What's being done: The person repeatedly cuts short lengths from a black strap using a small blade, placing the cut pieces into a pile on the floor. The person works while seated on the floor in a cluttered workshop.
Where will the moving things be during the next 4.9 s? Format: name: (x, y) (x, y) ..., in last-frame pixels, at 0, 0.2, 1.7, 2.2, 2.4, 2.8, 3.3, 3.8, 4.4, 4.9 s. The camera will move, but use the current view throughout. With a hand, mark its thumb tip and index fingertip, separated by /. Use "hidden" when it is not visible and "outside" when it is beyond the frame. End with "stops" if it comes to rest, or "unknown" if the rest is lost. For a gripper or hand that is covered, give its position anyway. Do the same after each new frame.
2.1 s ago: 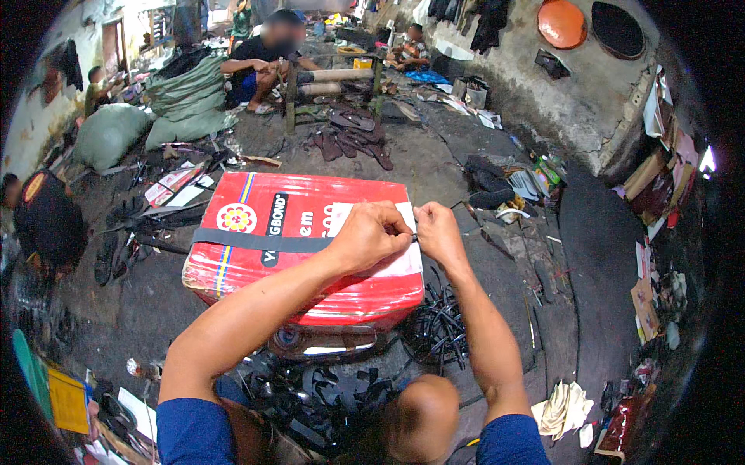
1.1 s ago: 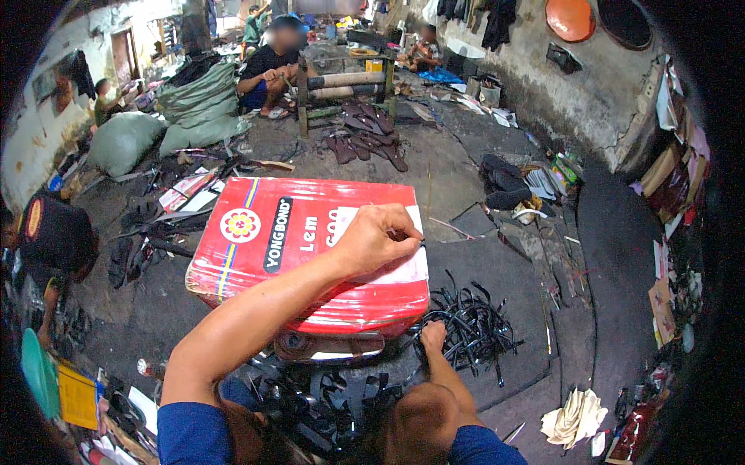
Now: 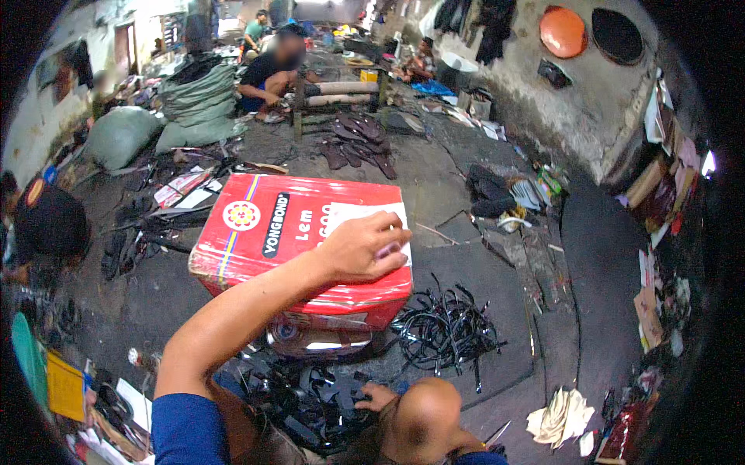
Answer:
black strap: hidden hidden (292, 242) (297, 240) (295, 237) (297, 237) (309, 240) (311, 243) (307, 244) (417, 287)
left hand: (402, 261)/(409, 242) (391, 316)/(410, 296) (374, 238)/(371, 212) (385, 247)/(383, 236) (384, 249)/(383, 236) (383, 241)/(381, 237) (396, 241)/(393, 238) (407, 240)/(404, 238) stops
right hand: (360, 402)/(366, 388) (367, 397)/(367, 393) (390, 235)/(393, 222) (398, 249)/(401, 238) (400, 251)/(399, 238) (401, 242)/(401, 233) (414, 224)/(416, 235) (424, 232)/(419, 249) (413, 238)/(413, 247) (405, 316)/(406, 322)

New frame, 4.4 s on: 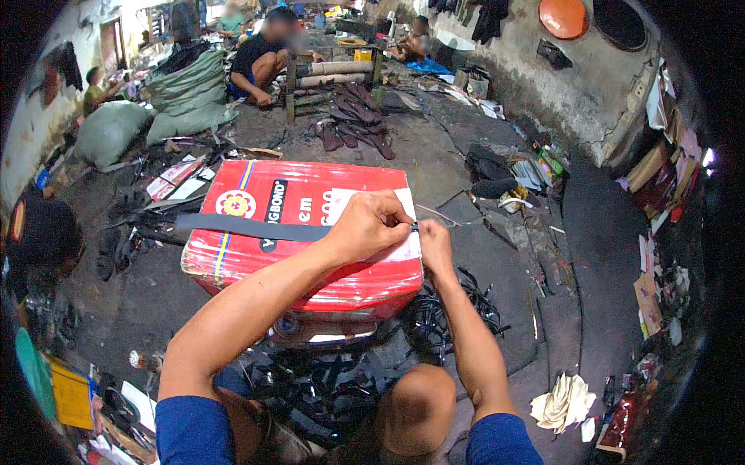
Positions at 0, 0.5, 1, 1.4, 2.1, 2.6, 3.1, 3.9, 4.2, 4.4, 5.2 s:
black strap: (305, 232) (421, 272) (417, 278) (441, 308) hidden hidden hidden hidden hidden hidden hidden
black strap: hidden hidden hidden hidden (378, 361) (384, 296) (281, 224) (297, 226) (298, 221) (301, 221) (306, 223)
left hand: (410, 227)/(408, 225) (410, 226)/(409, 225) (401, 234)/(413, 227) (408, 244)/(419, 225) (386, 366)/(394, 322) (335, 334)/(338, 290) (172, 204)/(171, 199) (395, 234)/(394, 221) (394, 235)/(393, 221) (393, 235)/(390, 221) (404, 225)/(400, 222)
right hand: (416, 222)/(416, 231) (407, 300)/(409, 306) (427, 308)/(430, 311) (465, 316)/(472, 317) (379, 383)/(386, 374) (454, 302)/(450, 268) (392, 225)/(395, 224) (408, 234)/(410, 219) (411, 237)/(410, 224) (411, 233)/(411, 220) (417, 215)/(421, 228)

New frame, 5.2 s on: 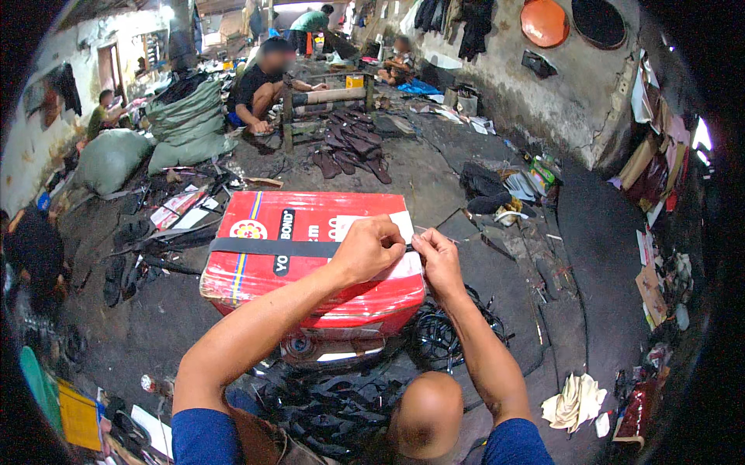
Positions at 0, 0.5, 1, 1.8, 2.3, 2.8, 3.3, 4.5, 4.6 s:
black strap: (312, 249) (319, 248) (336, 256) (414, 289) (415, 292) (425, 291) hidden hidden hidden
left hand: (403, 245)/(399, 243) (412, 243)/(408, 242) (409, 244)/(406, 243) (406, 246)/(405, 244) (406, 248)/(411, 244) (401, 257)/(410, 248) (411, 271)/(419, 239) (202, 260)/(198, 252) (200, 257)/(196, 247)
right hand: (414, 235)/(419, 248) (418, 211)/(426, 224) (411, 265)/(414, 272) (416, 319)/(420, 322) (428, 328)/(436, 326) (449, 327)/(457, 326) (401, 366)/(408, 364) (401, 252)/(402, 254) (396, 250)/(397, 252)

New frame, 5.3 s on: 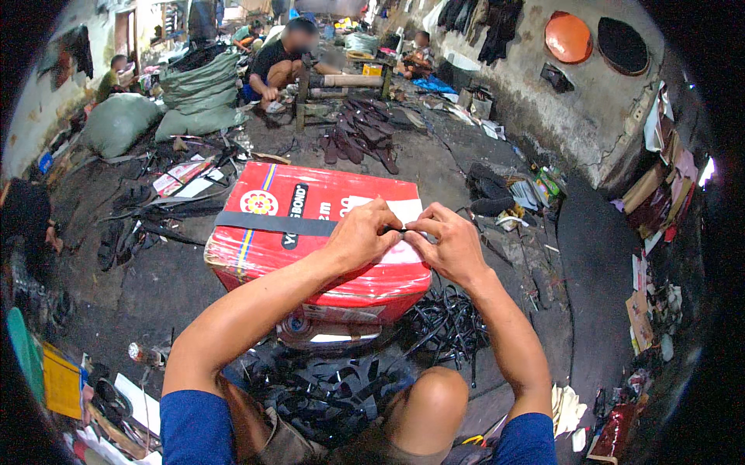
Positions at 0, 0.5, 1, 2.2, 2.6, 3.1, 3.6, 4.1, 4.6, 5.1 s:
black strap: (312, 227) (311, 224) (311, 223) (327, 232) (318, 232) (420, 274) (413, 278) (430, 279) hidden hidden
left hand: (397, 235)/(396, 227) (399, 240)/(398, 230) (399, 234)/(398, 225) (420, 229)/(418, 226) (415, 230)/(414, 228) (416, 230)/(415, 227) (412, 231)/(417, 228) (417, 236)/(424, 231) (419, 248)/(430, 230) (399, 336)/(412, 317)
right hand: (411, 238)/(413, 230) (415, 240)/(416, 228) (415, 236)/(415, 226) (446, 196)/(431, 223) (422, 219)/(421, 226) (408, 308)/(408, 312) (408, 320)/(408, 323) (436, 320)/(440, 321) (483, 323)/(489, 325) (371, 379)/(369, 370)

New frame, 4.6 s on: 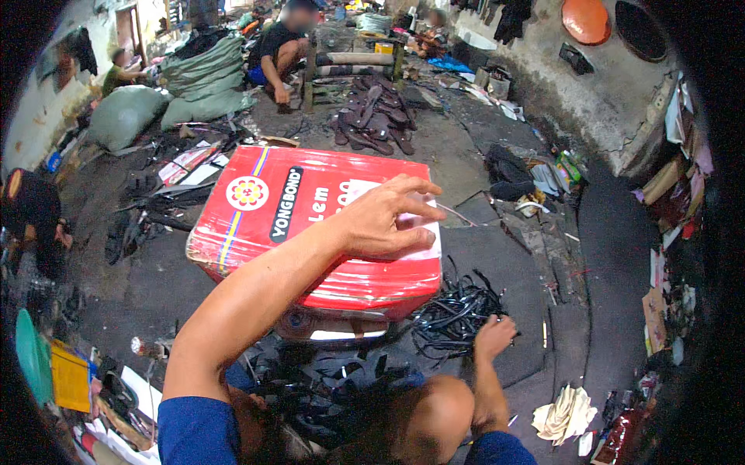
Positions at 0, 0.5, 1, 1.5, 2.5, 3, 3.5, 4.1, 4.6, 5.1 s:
black strap: hidden hidden (425, 339) (301, 209) (310, 209) (317, 208) (322, 209) (323, 211) (431, 224) (427, 271)
left hand: (427, 239)/(440, 218) (401, 341)/(417, 320) (399, 366)/(412, 354) (182, 202)/(181, 198) (408, 228)/(406, 216) (411, 219)/(409, 216) (425, 216)/(424, 212) stops
right hand: (498, 316)/(504, 318) (377, 375)/(376, 365) (453, 354)/(435, 347) (420, 216)/(421, 216) (425, 230)/(424, 214) (429, 216)/(433, 205) (441, 207)/(437, 220) (435, 189)/(438, 201) (415, 280)/(415, 285) (411, 313)/(411, 317)

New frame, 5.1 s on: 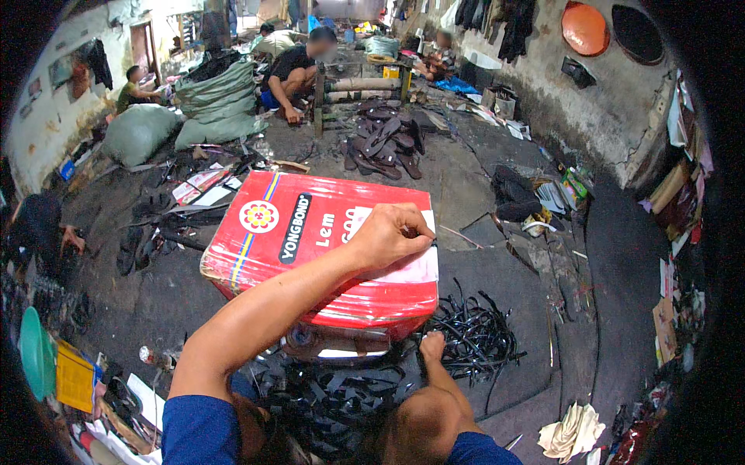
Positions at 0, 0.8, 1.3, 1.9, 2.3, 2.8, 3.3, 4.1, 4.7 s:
black strap: hidden hidden hidden (358, 349) (318, 299) (371, 338) (305, 235) (317, 237) (323, 234)
left hand: (429, 241)/(429, 237) (426, 266)/(449, 242) (395, 333)/(423, 313) (375, 395)/(395, 302) (218, 281)/(224, 265) (367, 368)/(375, 339) (191, 205)/(189, 190) (409, 255)/(410, 242) (411, 247)/(407, 243)
right hand: (422, 334)/(422, 338) (526, 346)/(533, 348) (380, 410)/(381, 403) (386, 367)/(386, 359) (428, 301)/(429, 304) (396, 343)/(399, 324) (415, 241)/(418, 239) (426, 258)/(428, 246) (429, 247)/(437, 240)

